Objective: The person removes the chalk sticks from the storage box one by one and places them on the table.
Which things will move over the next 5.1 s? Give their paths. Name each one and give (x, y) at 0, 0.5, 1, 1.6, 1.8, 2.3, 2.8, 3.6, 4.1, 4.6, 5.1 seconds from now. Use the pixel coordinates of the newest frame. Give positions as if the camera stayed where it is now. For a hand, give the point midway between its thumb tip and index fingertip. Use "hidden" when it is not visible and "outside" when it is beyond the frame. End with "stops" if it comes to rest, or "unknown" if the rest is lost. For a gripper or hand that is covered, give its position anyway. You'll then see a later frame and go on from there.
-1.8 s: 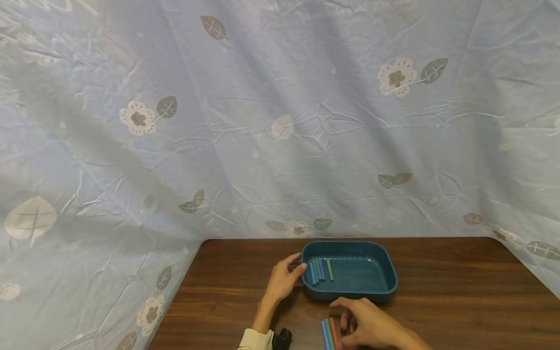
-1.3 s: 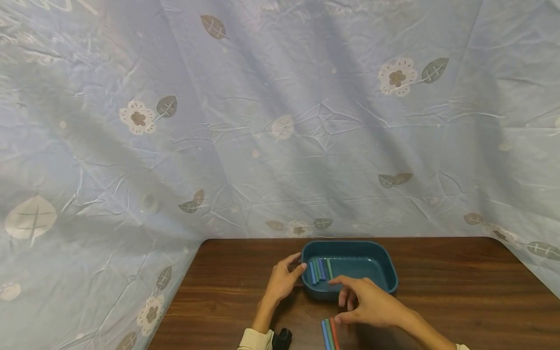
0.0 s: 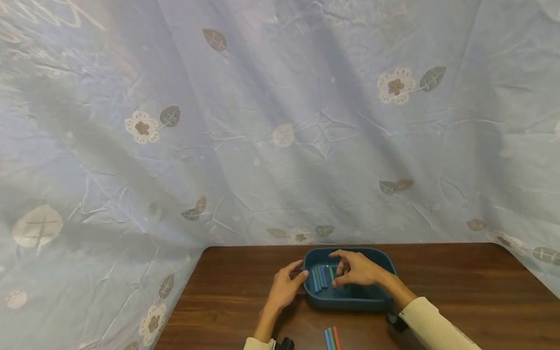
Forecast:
green chalk stick: (333, 276) (333, 276) (332, 277) (333, 275) (333, 274) (335, 276) (337, 289) (344, 324) (345, 339) stops
right hand: (329, 267) (330, 271) (330, 275) (331, 274) (332, 271) (333, 273) (336, 285) (342, 320) (341, 336) (341, 340) (341, 342)

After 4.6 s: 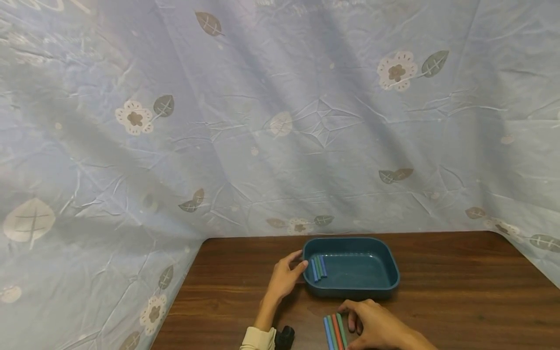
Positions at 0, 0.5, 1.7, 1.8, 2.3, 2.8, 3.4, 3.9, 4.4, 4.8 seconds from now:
right hand: (340, 329) (339, 330) (334, 280) (332, 275) (326, 262) (322, 261) stops

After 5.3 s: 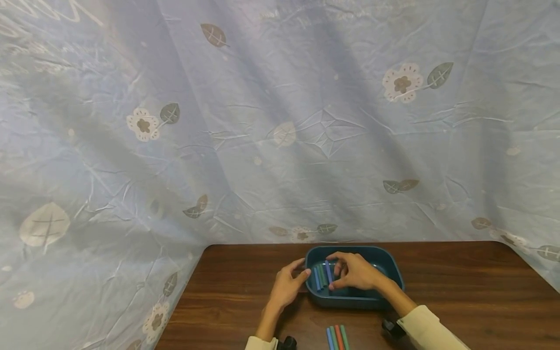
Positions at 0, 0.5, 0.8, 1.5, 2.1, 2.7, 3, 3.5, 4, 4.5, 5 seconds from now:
violet-blue chalk stick: (330, 274) (332, 275) (332, 279) (338, 301) (346, 328) (350, 337) stops
right hand: (327, 271) (329, 272) (329, 277) (335, 299) (344, 323) (347, 333) (348, 337) (348, 340) (347, 339) (346, 331) (336, 306)

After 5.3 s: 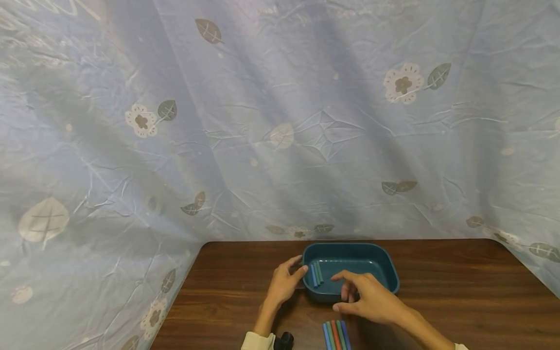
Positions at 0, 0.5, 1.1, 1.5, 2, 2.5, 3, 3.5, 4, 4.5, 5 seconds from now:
green chalk stick: (320, 271) (320, 271) (320, 271) (320, 271) (320, 271) (322, 273) (323, 274) (323, 274) (327, 274) (334, 276) (339, 299)
right hand: (330, 291) (327, 275) (324, 269) (320, 267) (319, 269) (319, 271) (319, 272) (321, 271) (325, 270) (331, 273) (335, 295)

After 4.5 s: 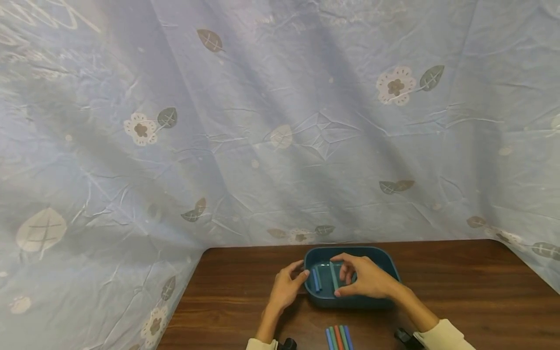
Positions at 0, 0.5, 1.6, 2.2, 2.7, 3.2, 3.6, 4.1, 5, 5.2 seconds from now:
green chalk stick: (334, 277) (339, 299) (356, 339) stops
right hand: (331, 274) (335, 295) (352, 336) (352, 339) (350, 338) (348, 332) (342, 313) (330, 290) (319, 272) (318, 273)

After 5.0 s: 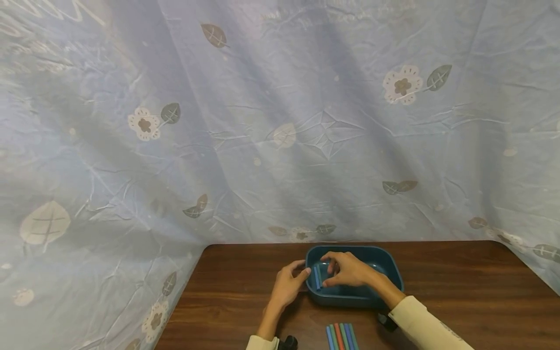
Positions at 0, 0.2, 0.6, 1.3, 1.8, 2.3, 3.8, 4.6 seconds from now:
teal chalk stick: (320, 276) (320, 276) (320, 276) (322, 277) (321, 276) (327, 276) (354, 317) (361, 337)
right hand: (320, 271) (320, 272) (319, 274) (318, 275) (319, 273) (325, 272) (352, 312) (358, 333)

